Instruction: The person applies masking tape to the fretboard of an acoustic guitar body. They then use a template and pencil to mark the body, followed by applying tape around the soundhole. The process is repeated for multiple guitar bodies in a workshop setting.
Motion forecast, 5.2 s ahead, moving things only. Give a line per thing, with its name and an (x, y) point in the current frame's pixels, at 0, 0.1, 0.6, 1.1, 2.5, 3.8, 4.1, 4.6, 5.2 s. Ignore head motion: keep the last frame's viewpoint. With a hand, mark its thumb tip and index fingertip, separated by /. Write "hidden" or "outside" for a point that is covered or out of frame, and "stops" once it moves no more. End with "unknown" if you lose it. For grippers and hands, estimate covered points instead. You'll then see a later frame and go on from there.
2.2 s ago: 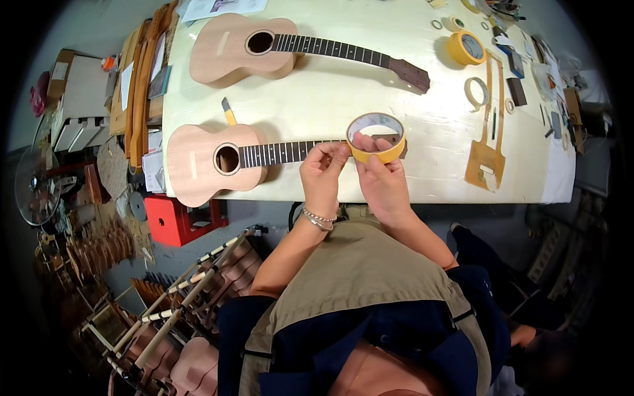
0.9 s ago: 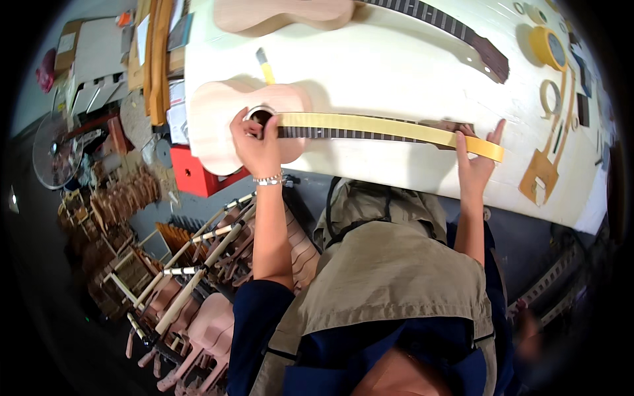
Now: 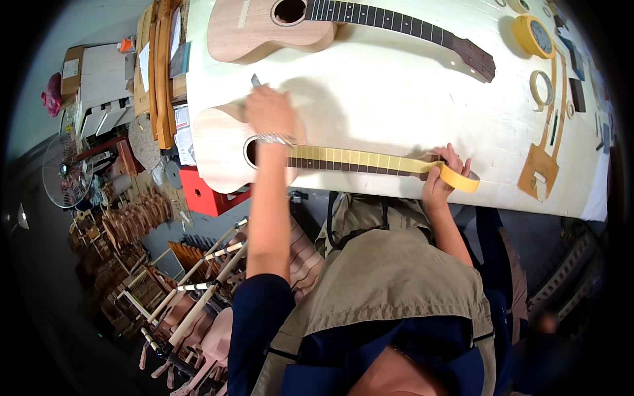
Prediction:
yellow masking tape roll: (459, 177) (456, 176) (458, 135) (459, 134) (473, 139) (459, 139) (461, 135) (459, 134) (442, 192)
yellow-handled knife: (258, 84) (258, 84) (396, 142) (400, 144) (391, 153) stops
left hand: (286, 94)/(268, 91) (259, 99)/(242, 103) (392, 148)/(375, 122) (399, 147)/(387, 121) (274, 150)/(269, 147) (396, 167)/(380, 130) (378, 162)/(380, 150) (399, 147)/(383, 121) (396, 144)/(386, 118)
right hand: (434, 164)/(448, 144) (432, 163)/(445, 143) (429, 123)/(439, 103) (428, 123)/(434, 105) (444, 125)/(451, 113) (428, 124)/(463, 104) (430, 125)/(457, 103) (427, 125)/(447, 101) (404, 194)/(401, 196)

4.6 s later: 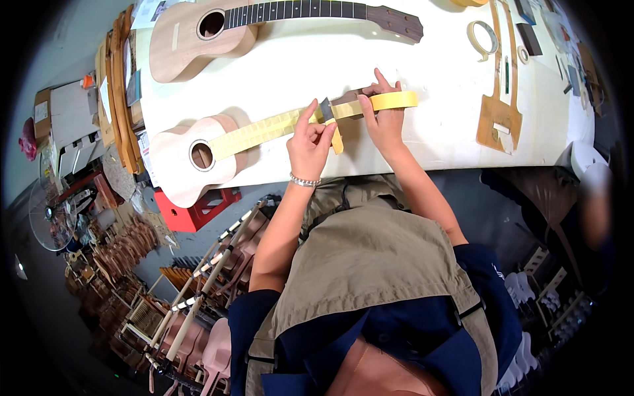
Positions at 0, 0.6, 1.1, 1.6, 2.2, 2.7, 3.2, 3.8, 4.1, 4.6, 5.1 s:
yellow masking tape roll: (394, 100) (377, 156) (402, 46) (446, 35) (444, 34) (438, 38) (439, 40) (436, 39) (433, 32) (416, 32) (436, 32)
yellow-handled knife: (332, 126) (333, 129) (309, 72) (309, 72) (309, 72) (309, 72) (309, 72) (359, 43) (352, 38) (345, 65) (345, 65)
left hand: (334, 125)/(314, 103) (330, 123)/(316, 100) (365, 56)/(360, 54) (226, 27)/(225, 29) (224, 27)/(206, 23) (269, 44)/(244, 16) (308, 80)/(304, 67) (362, 33)/(352, 17) (361, 37)/(354, 16) (310, 33)/(304, 35) (233, 29)/(229, 27)
right hand: (359, 98)/(375, 70) (338, 167)/(331, 168) (378, 52)/(395, 31) (419, 29)/(440, 4) (421, 24)/(456, 14) (411, 27)/(450, 16) (413, 27)/(433, 20) (408, 27)/(422, 17) (389, 34)/(385, 22) (448, 44)/(444, 19) (409, 25)/(448, 12)

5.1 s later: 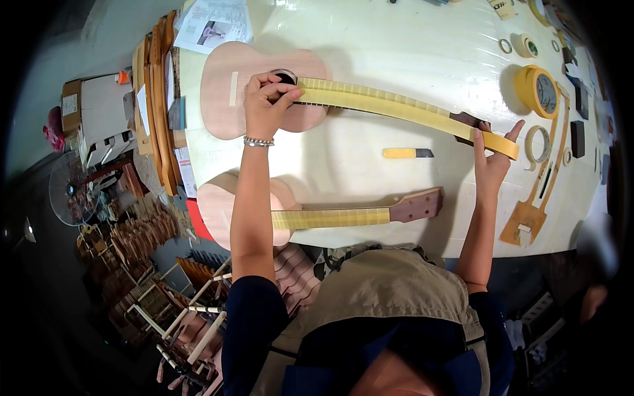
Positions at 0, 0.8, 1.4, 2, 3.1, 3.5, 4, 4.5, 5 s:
pale wooden ukulele with dark fretboard: (277, 220) (277, 220) (277, 220) (277, 220) (279, 217) outside (241, 335) (251, 313) (226, 360)
pale wooden ukulele with dark fretboard: (305, 91) (305, 91) (305, 91) (305, 91) (238, 79) (184, 206) (249, 274) (248, 293) (238, 356)
yellow masking tape roll: (499, 145) (494, 143) (492, 146) (491, 147) (474, 75) stops
yellow-handled knife: (407, 152) (407, 152) (407, 152) (430, 133) (413, 151) stops
left hand: (298, 92)/(294, 88) (324, 125)/(294, 85) (407, 162)/(411, 146) (434, 135)/(428, 106) (367, 83)/(350, 56) (108, 228)/(94, 208) (155, 300)/(125, 277) (180, 362)/(152, 324) (265, 369)/(258, 360)
right hand: (478, 132)/(517, 122) (471, 128)/(516, 123) (468, 130)/(504, 120) (466, 130)/(495, 116) (355, 198)/(344, 192) (448, 374)/(455, 378) (146, 331)/(114, 292) (203, 313)/(176, 291) (222, 387)/(211, 383)

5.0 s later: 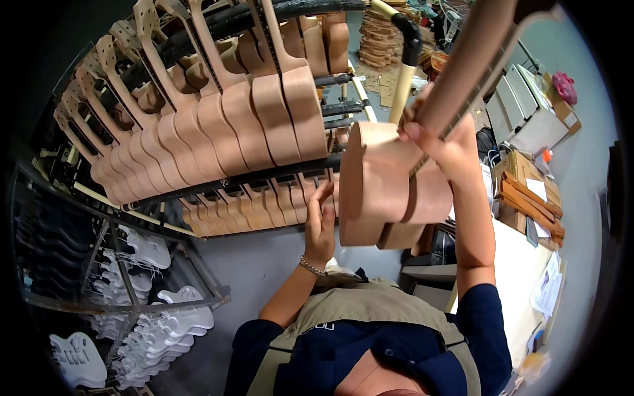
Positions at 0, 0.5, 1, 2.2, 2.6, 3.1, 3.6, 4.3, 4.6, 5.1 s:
pale wooden ukulele with dark fretboard: (431, 183) (388, 106) (370, 102) hidden hidden hidden hidden hidden hidden hidden
pale wooden ukulele with dark fretboard: (381, 173) (353, 109) (337, 91) hidden hidden hidden hidden hidden hidden hidden
pale wooden ukulele with dark fretboard: hidden hidden hidden (328, 227) (427, 350) outside (439, 388) (450, 372) (454, 381) outside
pale wooden ukulele with dark fretboard: hidden hidden hidden (280, 266) (418, 363) (489, 335) (499, 332) stops
left hand: (330, 206)/(328, 182) (338, 161)/(322, 139) (362, 151)/(352, 121) (342, 282)/(355, 197) (458, 384)/(482, 347) (534, 329)/(532, 326) (482, 353)/(494, 355) (460, 356)/(470, 345) (431, 368)/(443, 355) (422, 391)/(444, 374)
right hand: (410, 133)/(419, 107) (345, 35)/(341, 32) (329, 29)/(338, 25) (344, 271)/(382, 229) (435, 380)/(467, 365) outside (472, 388)/(466, 384) outside outside outside

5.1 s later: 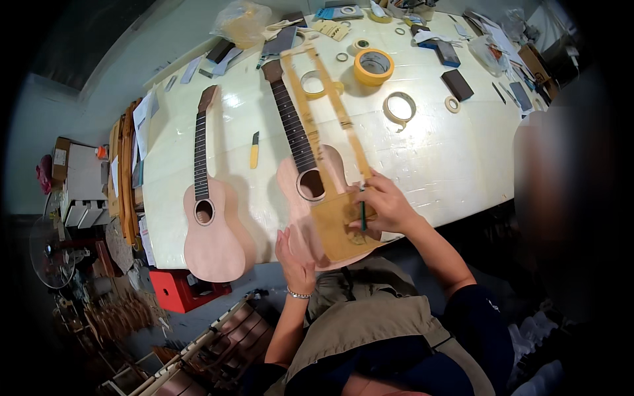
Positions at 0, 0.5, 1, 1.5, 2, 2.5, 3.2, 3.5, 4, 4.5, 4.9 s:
long amber slotted template: (337, 188) (301, 198) (305, 199) (309, 200) (298, 202) (195, 209) (198, 224) (208, 223) (208, 223) (197, 225) (382, 183)
green pencil: (363, 206) (327, 207) (348, 235) (332, 224) (368, 193) (246, 206) (222, 235) (220, 256) (217, 244) (237, 230) (448, 214)
left hand: (315, 256)/(283, 232) (347, 269)/(308, 238) (345, 268)/(316, 237) (346, 268)/(317, 237) (282, 273)/(251, 241) (217, 271)/(200, 245) (241, 283)/(216, 253) (240, 283)/(217, 253) (240, 283)/(218, 254) (234, 281)/(210, 251) (209, 271)/(181, 243)
right hand: (357, 223)/(361, 198) (328, 218)/(326, 200) (338, 235)/(336, 230) (334, 226)/(334, 223) (360, 191)/(371, 195) (247, 201)/(257, 205) (234, 243)/(222, 226) (229, 255)/(224, 250) (227, 245)/(228, 241) (238, 225)/(248, 229) (441, 200)/(450, 219)

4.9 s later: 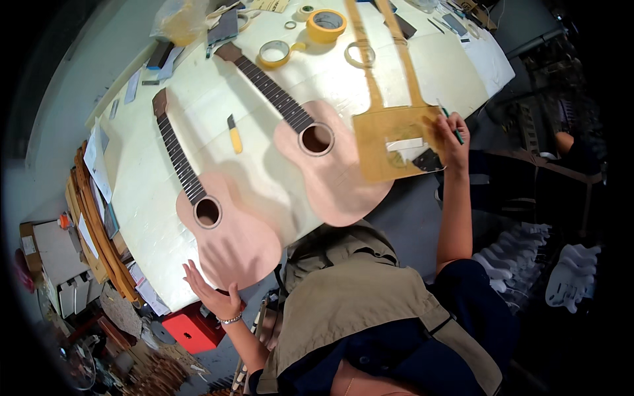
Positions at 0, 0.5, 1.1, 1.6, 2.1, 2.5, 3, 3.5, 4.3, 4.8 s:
yellow-handled knife: (235, 134) (235, 134) (235, 134) (235, 134) (235, 134) (235, 134) (235, 134) (233, 143) (359, 186) (189, 261)
long amber slotted template: (394, 109) (403, 92) stops
green pencil: (452, 123) (415, 80) (398, 77) stops
narrow cream masking tape roll: (360, 54) (360, 54) (357, 80) (388, 131) (394, 140) (392, 143) (392, 145) (387, 145) (407, 211) (300, 204)
left hand: (238, 279)/(194, 264) (321, 214)/(281, 197) (347, 176)/(338, 166) (379, 164)/(369, 169) (336, 190)/(330, 195) (336, 189)/(330, 195) (313, 204)/(294, 191) (241, 141)/(230, 139) (351, 180)/(346, 182) (180, 253)/(173, 252)
right hand: (436, 118)/(448, 132) (412, 92)/(409, 87) (367, 80)/(357, 69) (396, 154)/(388, 137) (372, 152)/(361, 140) (372, 154)/(359, 145) (371, 156)/(361, 150) (367, 157)/(360, 152) (374, 221)/(368, 223) (287, 221)/(290, 187)

